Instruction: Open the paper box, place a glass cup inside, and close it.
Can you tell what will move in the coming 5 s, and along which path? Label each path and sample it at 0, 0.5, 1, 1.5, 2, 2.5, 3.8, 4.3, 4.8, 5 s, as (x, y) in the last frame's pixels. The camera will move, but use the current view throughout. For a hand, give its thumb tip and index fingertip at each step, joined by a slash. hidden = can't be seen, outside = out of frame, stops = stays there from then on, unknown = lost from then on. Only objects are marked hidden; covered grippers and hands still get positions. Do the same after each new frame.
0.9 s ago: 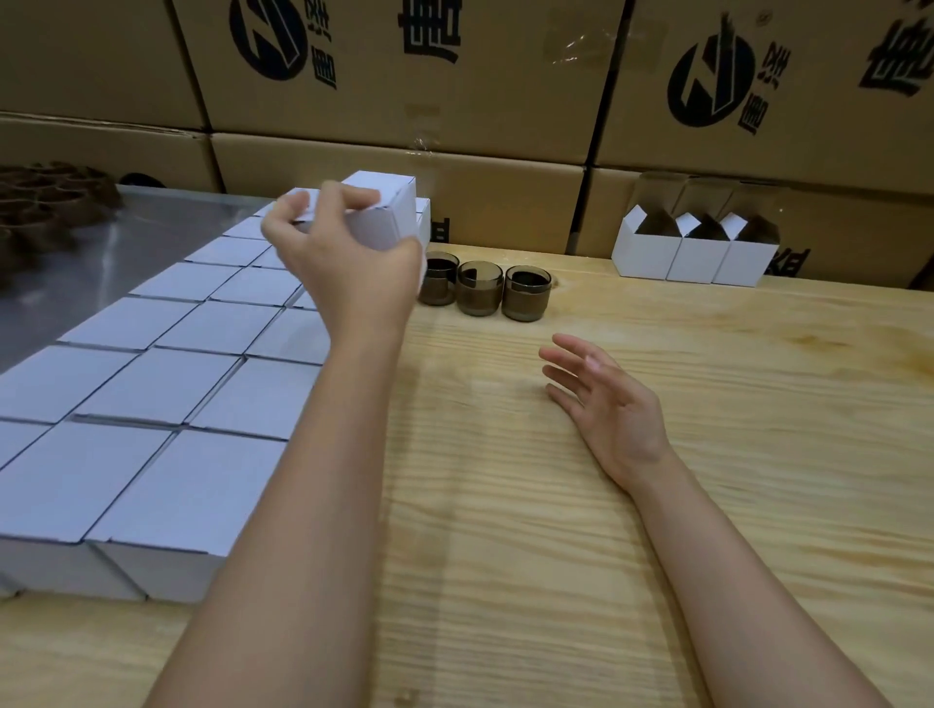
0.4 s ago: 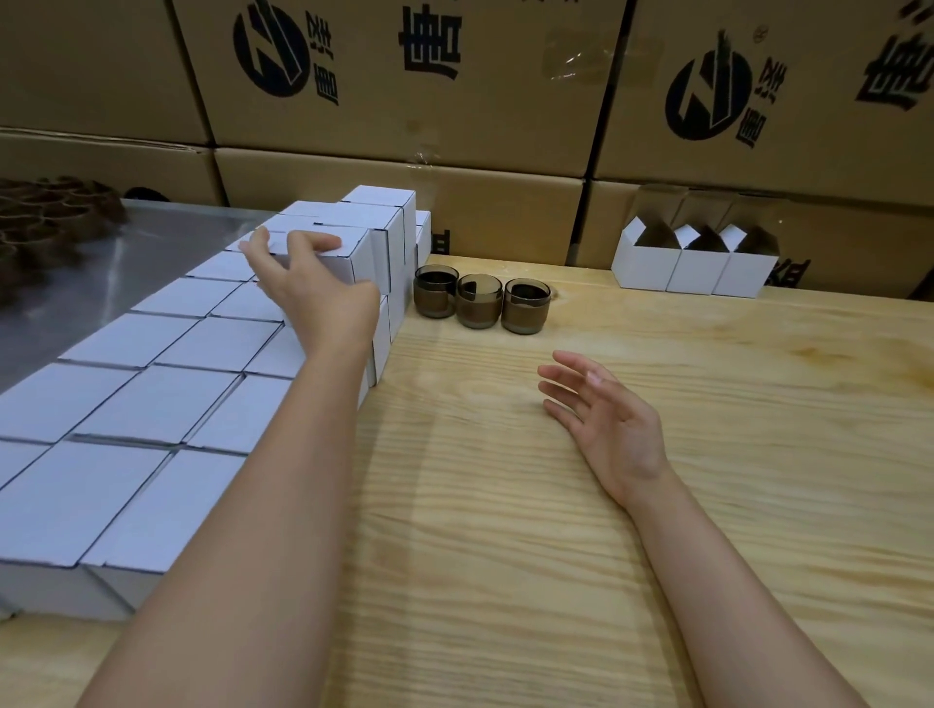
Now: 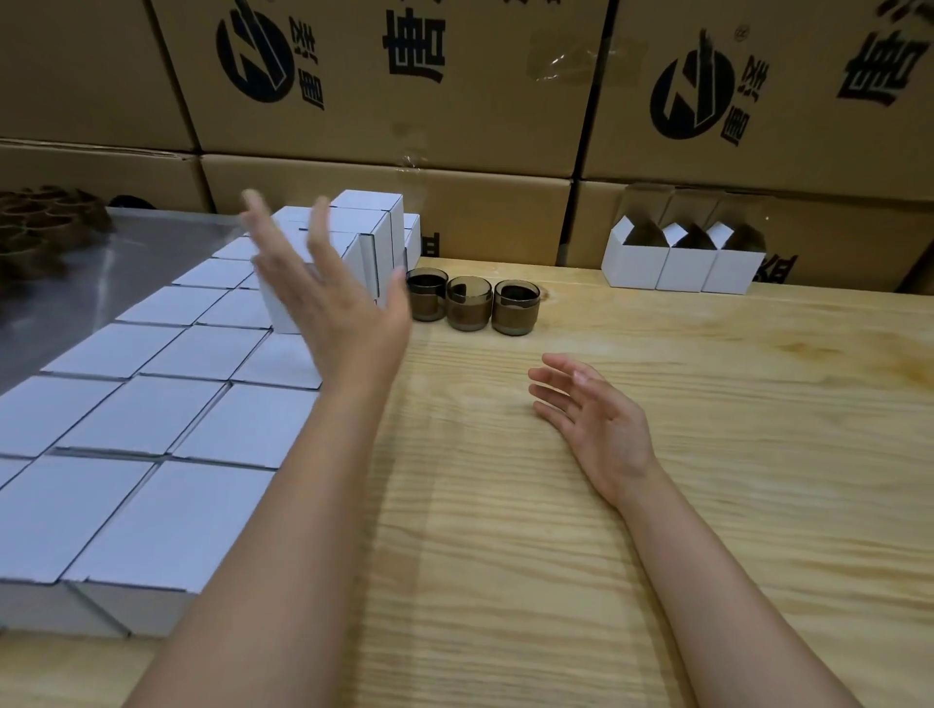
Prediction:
white paper box with flap lid: (635, 255) (635, 255) (635, 255) (617, 256) (580, 340) (549, 380) (558, 401) (540, 376) stops
smoky brown glass cup: (515, 307) (515, 307) (515, 307) (515, 307) (515, 307) (515, 307) (515, 307) (515, 307) (569, 321) (591, 327)
left hand: (392, 267)/(326, 208) (505, 404)/(492, 381) (515, 399)/(501, 378) (513, 397)/(502, 385) (558, 398)/(499, 331) (557, 428)/(513, 332) (553, 438)/(516, 346) (542, 412)/(495, 335) stops
right hand: (572, 378)/(541, 359) (543, 386)/(529, 370) (624, 284)/(620, 275) (628, 262)/(632, 262) (605, 371)/(598, 358) (573, 381)/(562, 374) (620, 383)/(588, 339) (557, 292)/(555, 281) (561, 292)/(556, 284) (599, 342)/(590, 342)

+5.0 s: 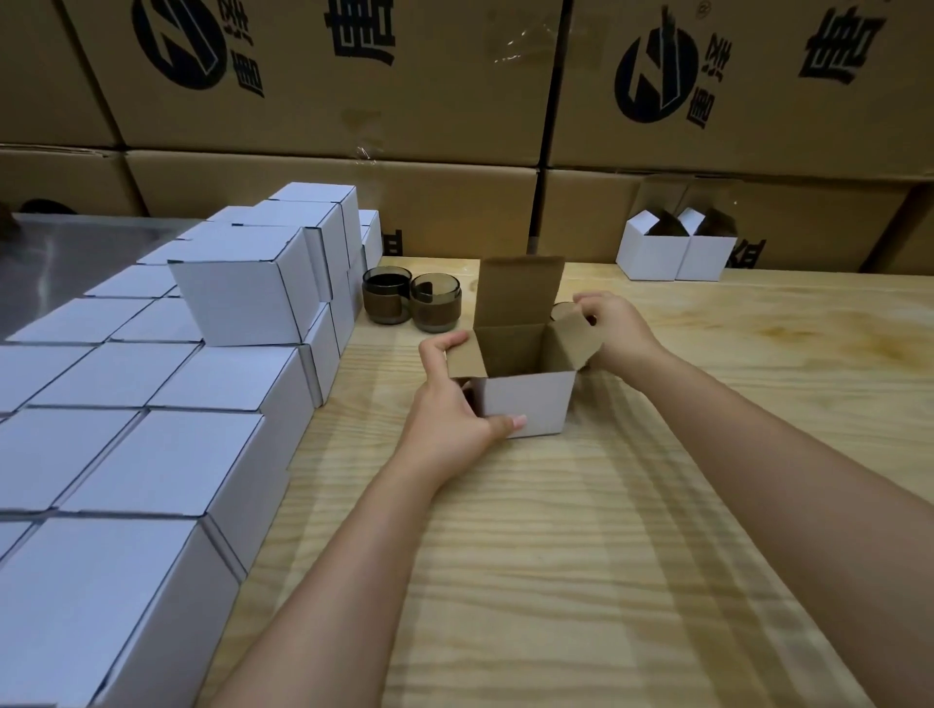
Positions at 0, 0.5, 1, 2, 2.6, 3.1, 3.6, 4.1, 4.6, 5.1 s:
white paper box with flap lid: (522, 381) (523, 382) (521, 385) (518, 387) (520, 388) (519, 389) (520, 385) (520, 385) (513, 385) (503, 382)
smoky brown glass cup: (569, 321) (615, 357) (546, 314) (497, 346) (508, 361) hidden hidden hidden hidden hidden
left hand: (523, 418)/(466, 334) (521, 417)/(464, 334) (520, 419)/(465, 333) (523, 415)/(465, 333) (521, 420)/(457, 316) (522, 423)/(509, 351) (516, 417)/(472, 346) (521, 417)/(475, 350) (487, 354)/(457, 308) (487, 467)/(463, 413)
right hand: (578, 337)/(568, 337) (590, 322)/(628, 309) (500, 267)/(541, 262) (501, 353)/(508, 357) (530, 347)/(536, 318) (530, 351)/(546, 297) (533, 343)/(542, 335) (526, 367)/(537, 353) (539, 361)/(531, 355) (510, 380)/(528, 322)

